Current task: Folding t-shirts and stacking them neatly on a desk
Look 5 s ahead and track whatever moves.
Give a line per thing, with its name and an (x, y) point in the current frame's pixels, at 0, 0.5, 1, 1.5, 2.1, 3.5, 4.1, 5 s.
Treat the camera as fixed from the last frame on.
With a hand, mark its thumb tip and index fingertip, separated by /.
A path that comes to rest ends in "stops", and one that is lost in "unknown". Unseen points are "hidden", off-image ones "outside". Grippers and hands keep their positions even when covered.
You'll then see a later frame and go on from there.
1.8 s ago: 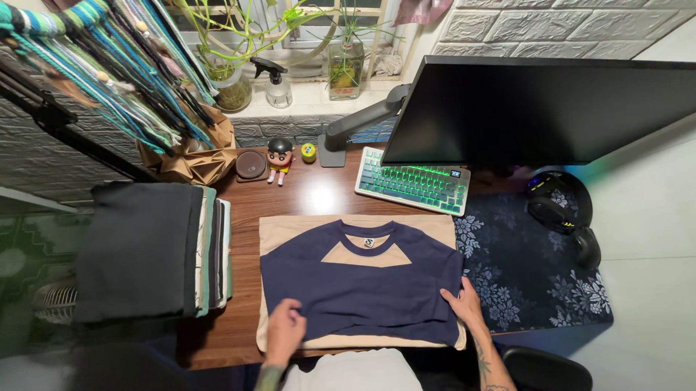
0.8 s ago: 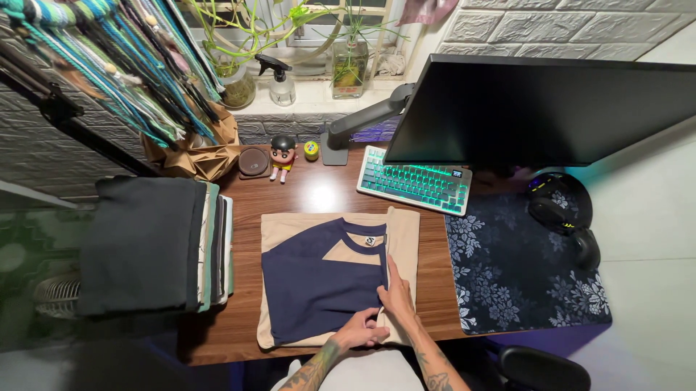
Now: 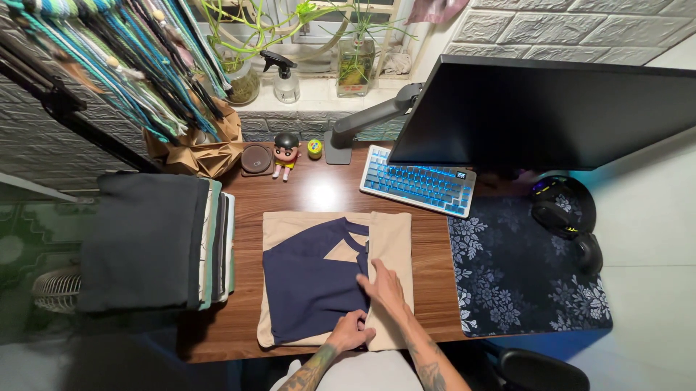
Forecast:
beige t-shirt with navy sleeves: (337, 280) (336, 278) (336, 278) (336, 277) (337, 277) (339, 279) (356, 273) (364, 279)
left hand: (372, 332)/(367, 327) (366, 334)/(362, 338) (364, 340)/(359, 342) (361, 341)/(358, 340) (359, 336)/(356, 339) (287, 321)/(276, 307) (325, 330)/(333, 326) (363, 343)/(369, 343)
right hand: (360, 277)/(373, 261) (370, 244)/(377, 245) (364, 240)/(364, 246) (364, 243)/(363, 227) (364, 245)/(365, 220) (283, 283)/(293, 273) (298, 246)/(303, 247) (364, 225)/(372, 230)

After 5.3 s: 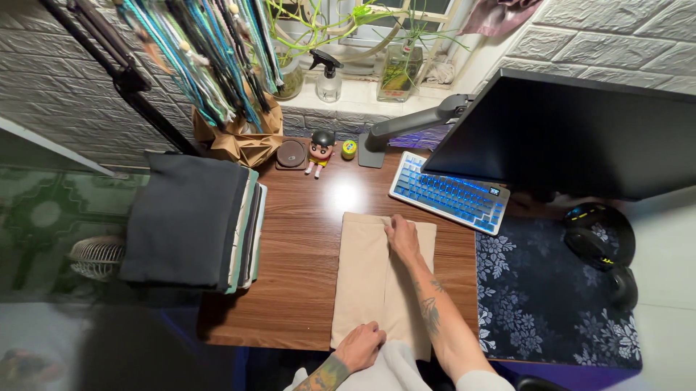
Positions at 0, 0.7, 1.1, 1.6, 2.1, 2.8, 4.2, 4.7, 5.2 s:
left hand: (374, 344)/(379, 345) (359, 340)/(362, 333) (371, 356)/(377, 351) (374, 346)/(379, 340) (375, 309)/(386, 302) (382, 306)/(384, 302) (348, 250)/(363, 262) (351, 246)/(349, 246) (345, 241)/(343, 245)
right hand: (389, 226)/(391, 226) (339, 263)/(345, 238) (356, 263)/(358, 236) (392, 265)/(397, 245) (384, 353)/(390, 353) (390, 348)/(379, 337) (389, 279)/(385, 279) (385, 257)/(382, 262) (383, 253)/(389, 260)

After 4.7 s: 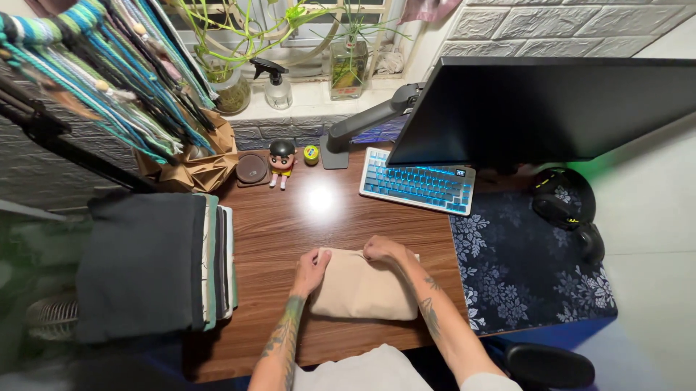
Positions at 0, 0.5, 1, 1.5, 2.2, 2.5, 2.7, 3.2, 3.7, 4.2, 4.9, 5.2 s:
beige t-shirt with navy sleeves: (363, 285) (362, 283) (362, 283) (363, 282) (362, 283) (362, 284) (361, 285) (361, 286) (363, 291) (354, 304) (119, 286) (74, 285)
left hand: (330, 252)/(329, 251) (323, 248)/(323, 251) (323, 247)/(322, 248) (322, 248)/(320, 251) (350, 279)/(348, 256) (341, 285)/(337, 259) (339, 284)/(332, 258) (339, 281)/(325, 258) (334, 287)/(321, 266) (321, 317)/(308, 298) (136, 359)/(84, 373) (80, 362)/(33, 377)
right hand: (365, 257)/(363, 262) (362, 254)/(370, 259) (356, 250)/(363, 255) (377, 254)/(387, 259) (371, 278)/(383, 253) (375, 285)/(395, 260) (375, 284)/(395, 260) (382, 281)/(396, 260) (394, 290)/(405, 277) (390, 290)/(386, 268) (155, 214)/(133, 190) (85, 209)/(57, 186)

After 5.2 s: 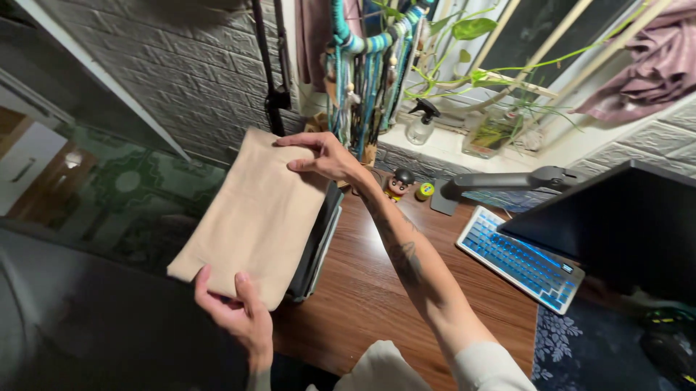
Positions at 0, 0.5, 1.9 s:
beige t-shirt with navy sleeves: (258, 217) (272, 223) (284, 225)
left hand: (238, 277)/(208, 271) (255, 271)/(231, 266) (286, 296)/(239, 294)
right hand: (288, 166)/(277, 143) (301, 173)/(293, 155) (327, 178)/(327, 164)

